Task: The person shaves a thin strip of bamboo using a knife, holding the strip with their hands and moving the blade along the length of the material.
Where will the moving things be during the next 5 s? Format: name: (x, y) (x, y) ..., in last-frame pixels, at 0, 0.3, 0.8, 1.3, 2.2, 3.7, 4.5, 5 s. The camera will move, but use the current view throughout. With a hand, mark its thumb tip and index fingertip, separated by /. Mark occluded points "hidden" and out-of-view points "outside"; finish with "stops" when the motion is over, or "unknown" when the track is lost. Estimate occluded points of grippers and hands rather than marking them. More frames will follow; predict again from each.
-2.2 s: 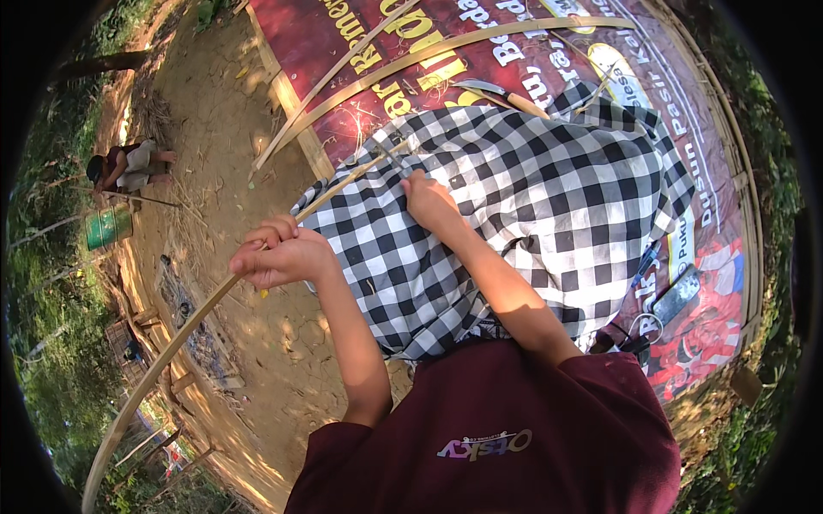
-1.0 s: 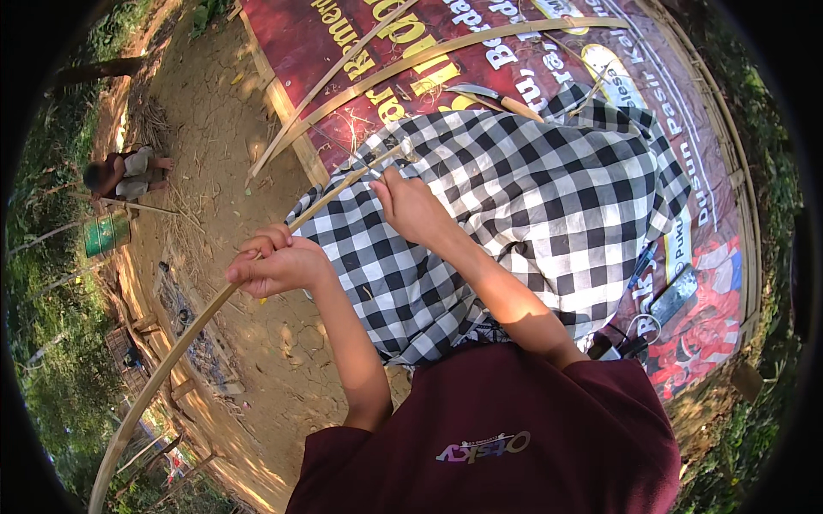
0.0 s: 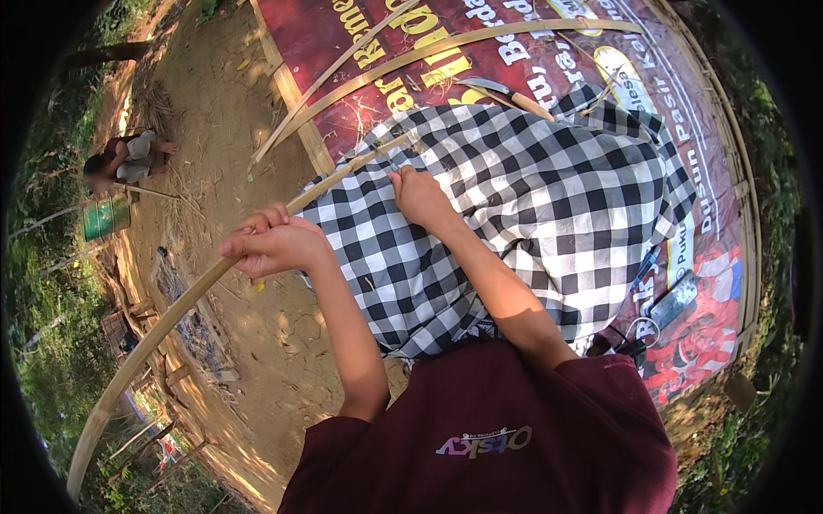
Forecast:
long thin bamboo strip: (212, 276) (211, 283) (221, 294) (224, 301) (178, 346) (228, 302) stops
knife with straight dark blade: (390, 164) (364, 171) (381, 174) (377, 174) (396, 136) (421, 152) (391, 161) (383, 157)
left hand: (215, 249)/(261, 239) (214, 250)/(257, 243) (226, 265)/(265, 253) (229, 270)/(266, 260) (255, 239)/(272, 231) (237, 266)/(272, 254) stops
right hand: (391, 175)/(405, 182) (372, 182)/(387, 189) (382, 184)/(398, 189) (383, 187)/(401, 187) (405, 170)/(418, 176) (426, 164)/(439, 169) (398, 171)/(411, 175) (395, 175)/(407, 175)

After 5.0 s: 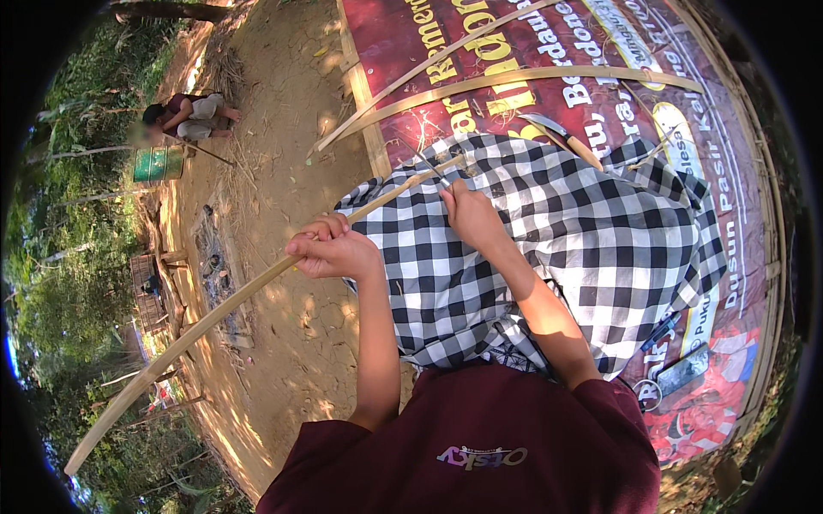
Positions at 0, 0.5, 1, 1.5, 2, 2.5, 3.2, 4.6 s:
knife with straight dark blade: (437, 173) (425, 174) (438, 174) (445, 174) (429, 180) (418, 182) (438, 177) (468, 171)
right hand: (445, 193)/(457, 195) (442, 195)/(454, 196) (448, 194)/(459, 194) (450, 194)/(461, 192) (441, 202)/(452, 203) (439, 207)/(451, 205) (447, 192)/(459, 194) (470, 181)/(480, 186)

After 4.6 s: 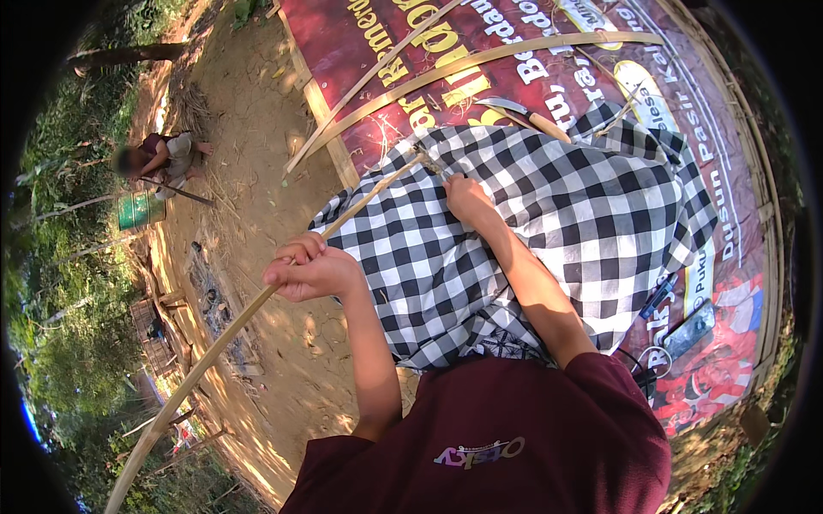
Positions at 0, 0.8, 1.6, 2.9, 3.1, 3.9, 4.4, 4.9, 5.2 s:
long thin bamboo strip: (257, 302) (254, 301) (251, 301) (252, 299) (255, 302) (256, 301) (251, 304) (204, 322) (192, 325)
knife with straight dark blade: (435, 167) (409, 174) (393, 166) (428, 165) (382, 175) (389, 168) (425, 166) (452, 118) (463, 129)
left hand: (261, 278)/(296, 270) (259, 275)/(293, 267) (256, 275)/(293, 269) (254, 275)/(291, 268) (259, 275)/(294, 269) (258, 277)/(294, 266) (256, 279)/(292, 270) (184, 341)/(210, 309) (160, 339)/(183, 315)
right hand: (437, 177)/(449, 180) (417, 190)/(430, 188) (410, 191)/(424, 186) (421, 186)/(433, 185) (406, 198)/(418, 193) (416, 190)/(427, 190) (421, 185)/(432, 185) (454, 153)/(475, 167) (472, 167)/(487, 186)

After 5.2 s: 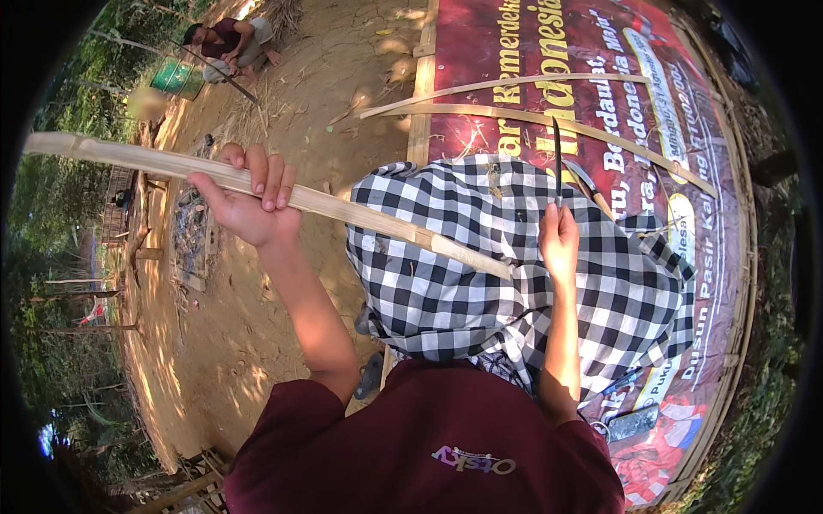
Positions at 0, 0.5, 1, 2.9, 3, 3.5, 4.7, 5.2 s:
long thin bamboo strip: (238, 181) (433, 141) (503, 197) (407, 205) (413, 205) (490, 217) (529, 239) (523, 222)
knife with straight dark blade: (558, 173) (548, 222) (561, 249) (624, 204) (611, 205) (454, 249) (581, 192) (468, 265)
left hand: (187, 174)/(240, 164) (401, 108)/(454, 141) (513, 236)/(512, 245) (402, 271)/(396, 289) (403, 273)/(397, 290) (462, 288)/(453, 306) (479, 309)/(467, 321) (474, 300)/(463, 315)
right hand: (548, 205)/(549, 226) (537, 263)/(527, 278) (558, 269)/(550, 284) (618, 215)/(622, 230) (604, 218)/(610, 233) (483, 269)/(507, 265) (575, 202)/(600, 208) (496, 275)/(524, 264)

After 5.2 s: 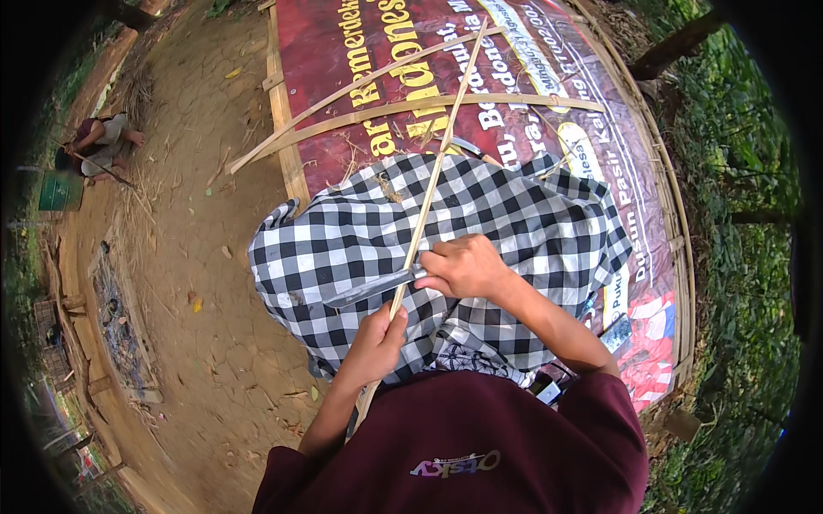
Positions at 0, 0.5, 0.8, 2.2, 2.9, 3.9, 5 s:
long thin bamboo strip: (422, 218) (432, 212) (457, 214) (476, 211) (466, 195) (472, 207) (472, 206)
knife with straight dark blade: (386, 284) (435, 170) (512, 122) (513, 132) (510, 114) (488, 191) (457, 214)
left hand: (407, 313)/(403, 330) (404, 312)/(401, 328) (412, 325)/(405, 343) (404, 343)/(398, 350) (396, 346)/(387, 354) (389, 351)/(376, 361) (383, 353)/(370, 362)
right hand: (416, 281)/(439, 258) (460, 205)/(473, 205) (516, 141)/(533, 148) (522, 167)/(516, 195) (527, 146)/(524, 174) (490, 204)/(490, 231) (492, 227)/(512, 217)

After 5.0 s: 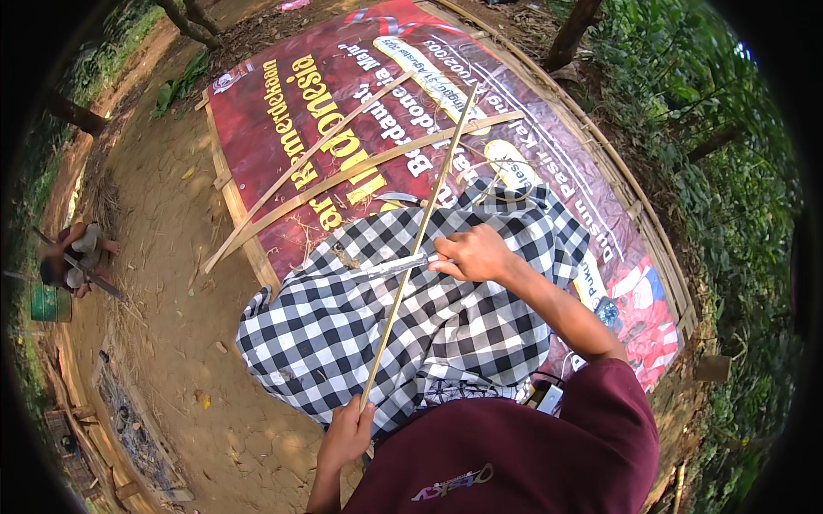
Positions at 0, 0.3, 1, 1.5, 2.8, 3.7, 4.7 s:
long thin bamboo strip: (415, 253) (433, 258) (442, 253) (446, 263) (462, 275) (295, 231) (359, 240)
knife with straight dark blade: (404, 265) (497, 129) (485, 161) (525, 133) (553, 144) (590, 130) (383, 239)
left hand: (372, 404)/(365, 415) (381, 411)/(375, 424) (364, 416)/(358, 428) (352, 426)/(345, 437) (357, 442)/(353, 454) (300, 411)/(315, 429) (350, 327)/(362, 348)
right hand: (437, 266)/(454, 251) (505, 137)/(516, 153) (490, 188)/(502, 185) (533, 151)/(531, 178) (558, 150)/(550, 175) (587, 136)/(589, 149) (400, 257)/(411, 263)

